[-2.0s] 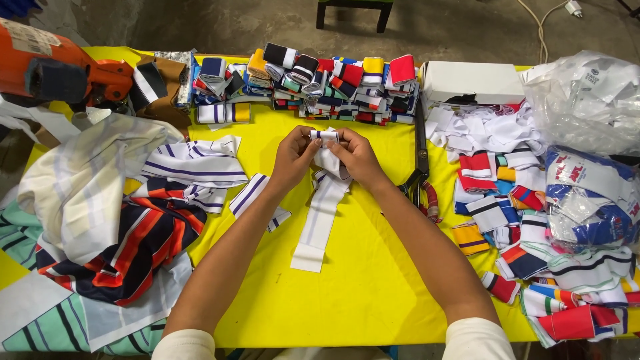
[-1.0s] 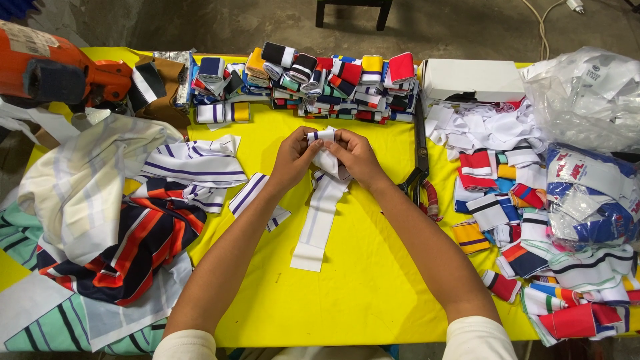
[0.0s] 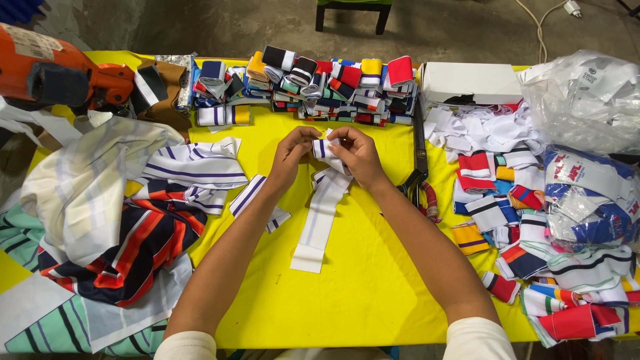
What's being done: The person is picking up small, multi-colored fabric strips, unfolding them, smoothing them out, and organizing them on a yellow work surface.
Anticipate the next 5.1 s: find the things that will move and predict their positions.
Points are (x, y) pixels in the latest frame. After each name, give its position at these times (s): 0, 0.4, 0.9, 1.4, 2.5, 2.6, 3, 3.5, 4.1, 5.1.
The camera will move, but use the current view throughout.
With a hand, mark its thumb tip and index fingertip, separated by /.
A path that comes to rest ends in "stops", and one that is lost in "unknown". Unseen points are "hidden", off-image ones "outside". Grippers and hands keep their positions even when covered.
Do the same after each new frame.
right hand: (327, 147)/(327, 138) (324, 147)/(324, 135) (328, 142)/(327, 139) (325, 145)/(324, 140) (321, 146)/(321, 150) (321, 146)/(323, 152) (316, 150)/(317, 152) (320, 148)/(319, 147) (321, 146)/(318, 151) (319, 150)/(319, 157)

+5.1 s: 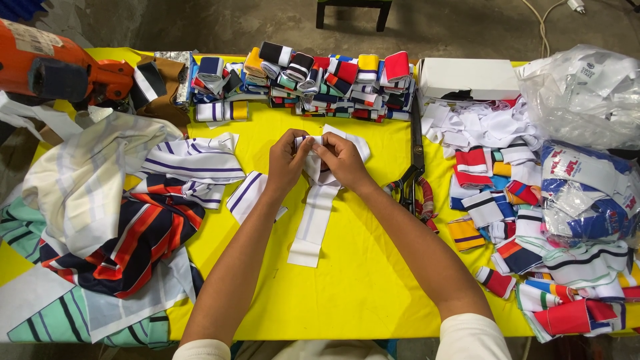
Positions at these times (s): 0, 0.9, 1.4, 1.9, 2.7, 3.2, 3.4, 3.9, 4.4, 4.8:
long white fabric strip with purple-striped end: (320, 194) (320, 194) (309, 186) (273, 180) (300, 191) stops
left hand: (309, 139)/(310, 135) (306, 138)/(308, 135) (267, 119)/(274, 121) (219, 119)/(224, 120) (227, 120)/(231, 121) (309, 129)/(309, 126) (309, 132)/(311, 129) (304, 128)/(306, 119) (316, 134)/(314, 121) (317, 139)/(318, 131)
right hand: (315, 145)/(315, 153) (311, 150)/(313, 149) (296, 164)/(296, 170) (294, 209)/(295, 216) (360, 257)/(370, 263) (321, 141)/(317, 137) (316, 142)/(313, 137) (320, 142)/(319, 138) (326, 135)/(325, 132) (324, 139)/(323, 135)

